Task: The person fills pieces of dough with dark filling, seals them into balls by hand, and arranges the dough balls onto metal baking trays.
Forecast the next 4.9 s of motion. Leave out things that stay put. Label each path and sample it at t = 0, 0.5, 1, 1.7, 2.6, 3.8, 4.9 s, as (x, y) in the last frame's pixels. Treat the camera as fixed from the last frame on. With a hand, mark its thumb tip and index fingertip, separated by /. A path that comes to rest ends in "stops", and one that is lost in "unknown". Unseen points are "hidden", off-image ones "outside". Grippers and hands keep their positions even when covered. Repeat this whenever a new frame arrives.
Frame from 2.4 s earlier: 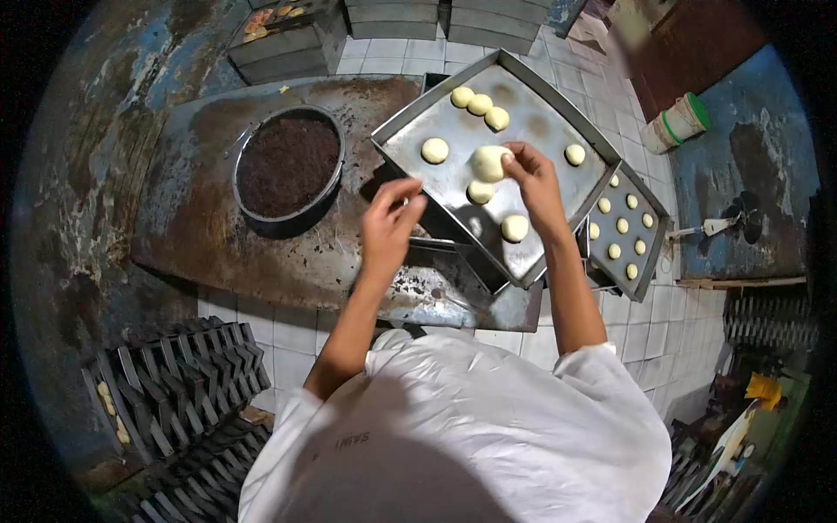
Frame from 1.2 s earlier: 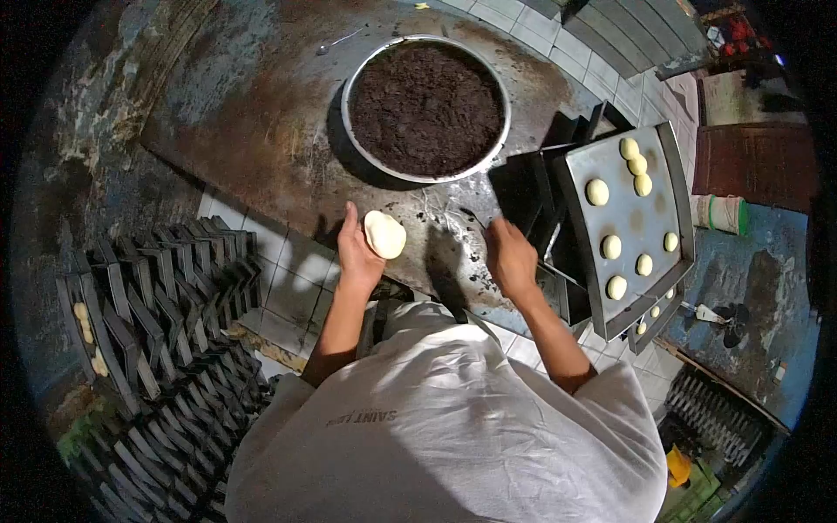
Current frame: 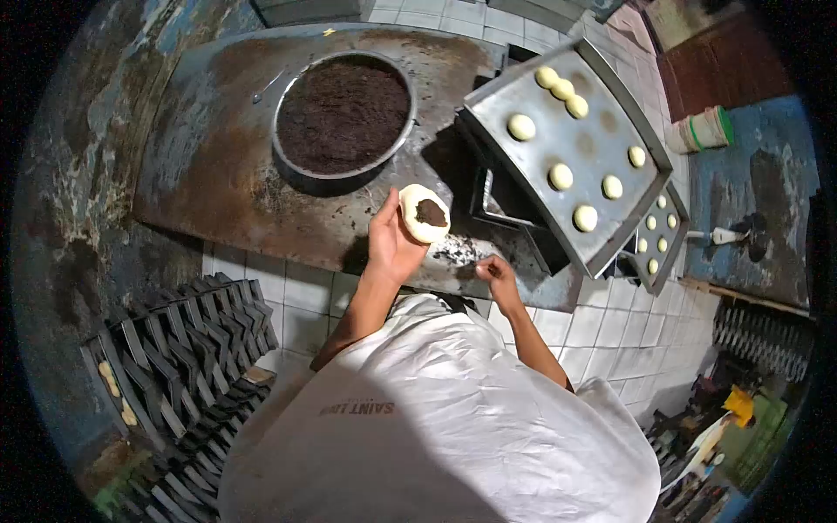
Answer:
dough ball: (424, 213) (489, 256) (477, 257) (391, 261) (351, 277) (587, 147) hidden
dough ball: (577, 106) (577, 106) (577, 106) (577, 106) (577, 106) (577, 106) (575, 153)
metal spoon: (471, 265) hidden hidden (506, 274) stops
left hand: (388, 192)/(415, 186) (474, 239)/(491, 237) (484, 264)/(465, 233) (370, 257)/(377, 240) (318, 281)/(334, 270) (448, 235)/(453, 225) (548, 187)/(542, 172)
right hand: (478, 267)/(479, 269) (506, 270)/(497, 240) (509, 291)/(513, 258) (396, 293)/(393, 265) (335, 294)/(339, 278) (585, 160)/(598, 138) (603, 157)/(588, 153)

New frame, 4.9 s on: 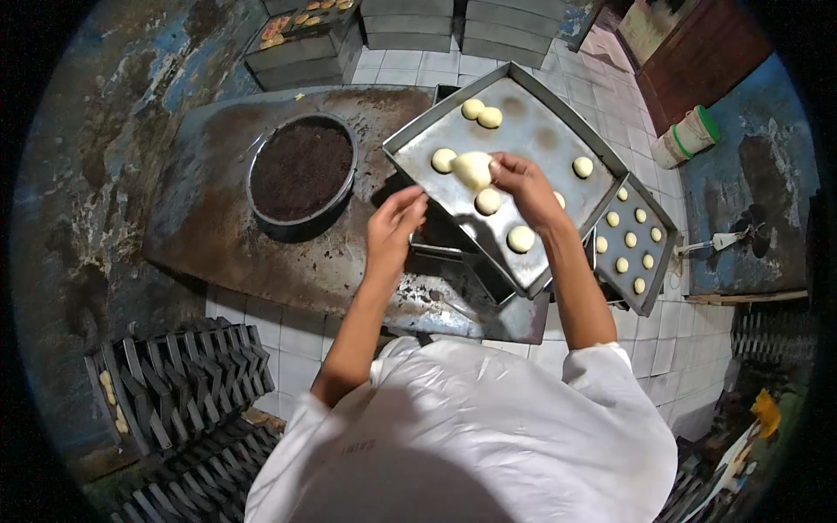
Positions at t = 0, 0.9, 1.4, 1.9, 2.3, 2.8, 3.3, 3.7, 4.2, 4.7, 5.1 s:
dough ball: (472, 170) (319, 272) (248, 262) (257, 244) (331, 249) (403, 283) (406, 295) (352, 285) (285, 281) (249, 289) (245, 299)
metal spoon: (460, 309) (451, 304) (372, 269) (280, 224) (396, 297) (445, 313) hidden hidden hidden (463, 310) (463, 310)
left hand: (420, 203)/(422, 191) (294, 257)/(312, 253) (230, 254)/(241, 250) (241, 237)/(252, 231) (307, 235)/(325, 229) (373, 261)/(396, 259) (378, 262)/(407, 265) (355, 309)/(358, 267) (273, 267)/(290, 257) (248, 270)/(257, 265) (234, 287)/(247, 275)
right hand: (491, 165)/(480, 166) (459, 310)/(458, 297) (291, 208)/(293, 205) (278, 226)/(282, 226) (395, 299)/(405, 304) (458, 315)/(457, 319) (426, 271)/(404, 268) (372, 298)/(362, 270) (301, 290)/(303, 271) (258, 305)/(261, 286) (261, 288)/(269, 273)

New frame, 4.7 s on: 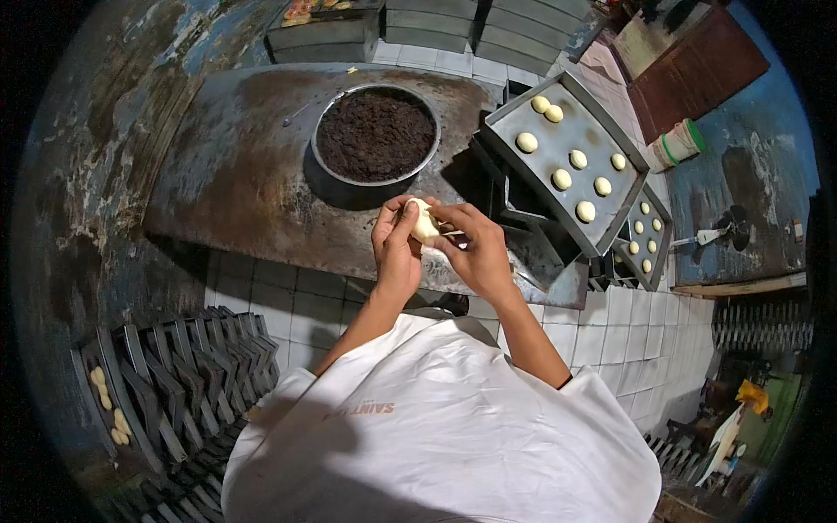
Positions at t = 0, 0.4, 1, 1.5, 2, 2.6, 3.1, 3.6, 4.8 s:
dough ball: (422, 221) (420, 231) (412, 235) (453, 239) (542, 228) (592, 133) stops
dough ball: (553, 114) (553, 114) (553, 114) (553, 114) (553, 114) (553, 114) (551, 113) (585, 159) (358, 231)
metal spoon: (526, 275) (526, 275) (526, 275) (526, 275) (526, 275) (526, 275) (526, 275) (526, 275) (415, 168)
left hand: (408, 204)/(415, 200) (401, 219)/(418, 206) (390, 220)/(404, 212) (449, 212)/(459, 219) (571, 212)/(567, 200) (424, 243)/(429, 245) (462, 212)/(461, 219) (582, 151)/(575, 145) (331, 205)/(348, 208)
right hand: (430, 240)/(435, 219) (427, 223)/(432, 210) (405, 232)/(409, 224) (462, 238)/(462, 219) (555, 222)/(540, 218) (596, 122)/(598, 117) (562, 122)/(561, 107) (612, 142)/(598, 145) (429, 175)/(425, 169)

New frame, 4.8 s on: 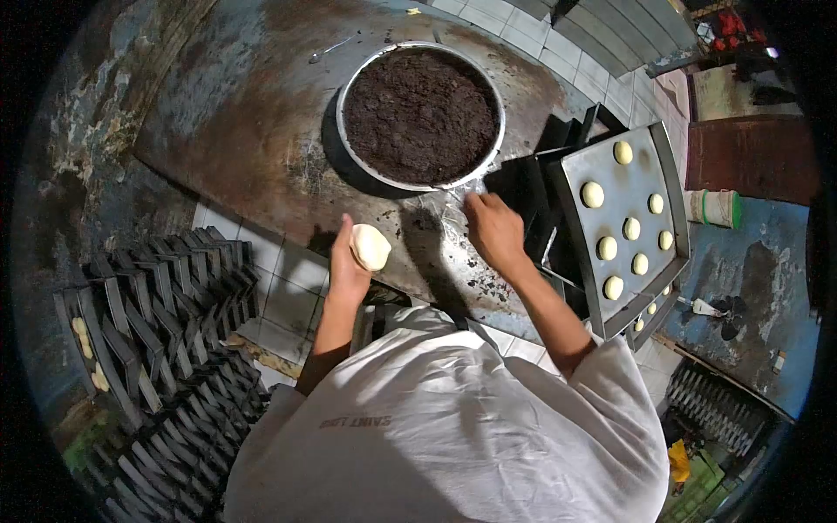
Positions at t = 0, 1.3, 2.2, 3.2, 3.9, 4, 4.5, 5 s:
dough ball: (370, 247) (545, 306) (538, 326) (476, 326) (476, 319) (486, 325) (548, 317) (600, 293)
metal spoon: (460, 196) (530, 304) hidden (534, 317) stops
left hand: (345, 217)/(365, 222) (535, 284)/(558, 288) (531, 346)/(540, 309) (470, 328)/(492, 326) (465, 320)/(486, 310) (482, 326)/(499, 313) (562, 299)/(560, 310) (609, 315)/(612, 297)
right hand: (474, 213)/(472, 202) (544, 312)/(544, 309) (558, 343)/(565, 324) (490, 341)/(505, 332) (491, 331)/(508, 325) (487, 336)/(498, 326) (562, 323)/(568, 314) (610, 307)/(603, 286)

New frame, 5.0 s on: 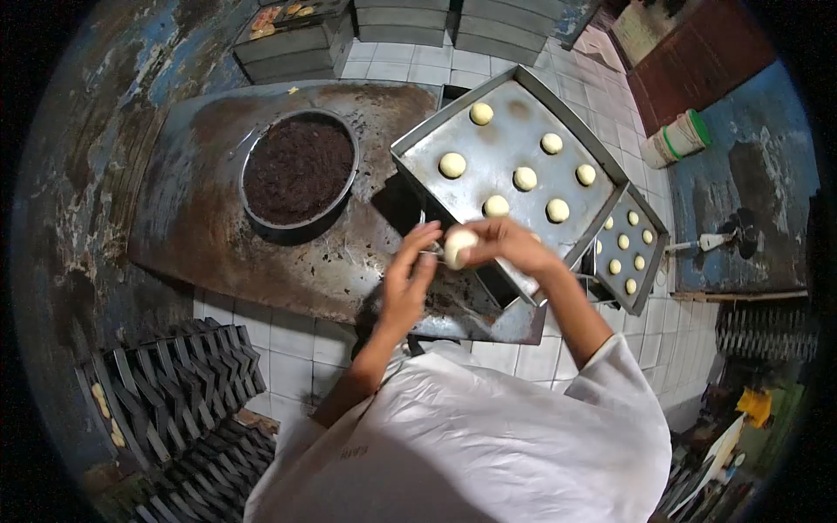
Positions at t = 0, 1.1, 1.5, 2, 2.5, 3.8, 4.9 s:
dough ball: (459, 246) (492, 138) stops
dough ball: (481, 114) (482, 109) (457, 208) (389, 269) (281, 269) (395, 278) (351, 297)
metal spoon: (473, 314) (473, 314) (452, 301) (426, 284) (392, 254) (456, 308) (472, 316)
left hand: (433, 253)/(441, 236) (306, 297)/(309, 290) (457, 212)/(450, 192) (363, 253)/(385, 248) (261, 251)/(272, 252) (362, 259)/(391, 256) (338, 293)/(339, 284)
right hand: (466, 253)/(454, 236) (483, 110)/(489, 108) (470, 187)/(457, 195) (439, 282)/(433, 279) (385, 265)/(380, 251) (461, 315)/(463, 319) (362, 319)/(358, 301)

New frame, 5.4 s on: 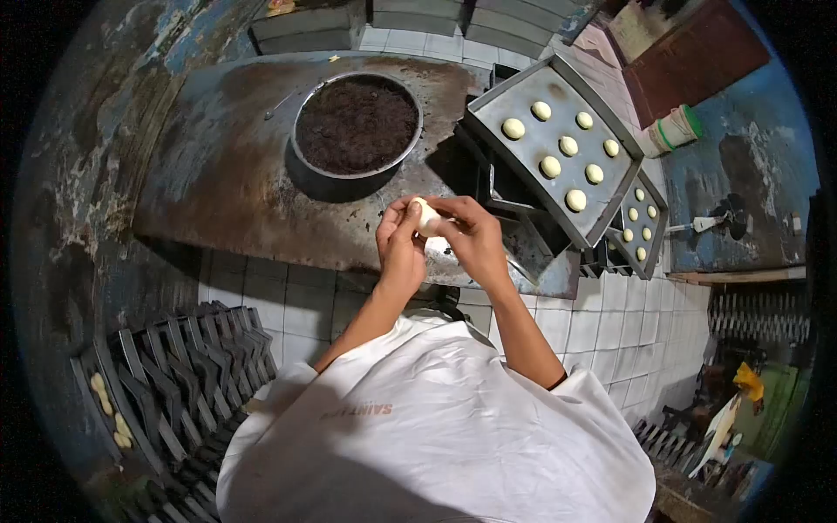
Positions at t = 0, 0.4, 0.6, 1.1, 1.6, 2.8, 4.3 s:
metal baking tray: (557, 148) (557, 148) (557, 148) (557, 148) (557, 148) (557, 148) (633, 227)
dough ball: (425, 217) (421, 218) (402, 212) (428, 215) (492, 199) (550, 78) (642, 173)
left hand: (413, 204)/(416, 197) (402, 209)/(416, 193) (381, 207)/(391, 198) (411, 194)/(425, 194) (506, 167)/(519, 175) (373, 351)/(373, 349) (437, 385)/(428, 391)
right hand: (435, 222)/(434, 205) (423, 216)/(427, 208) (401, 226)/(405, 207) (426, 209)/(428, 201) (514, 183)/(521, 176) (551, 81)/(557, 72) (633, 305)/(631, 310)

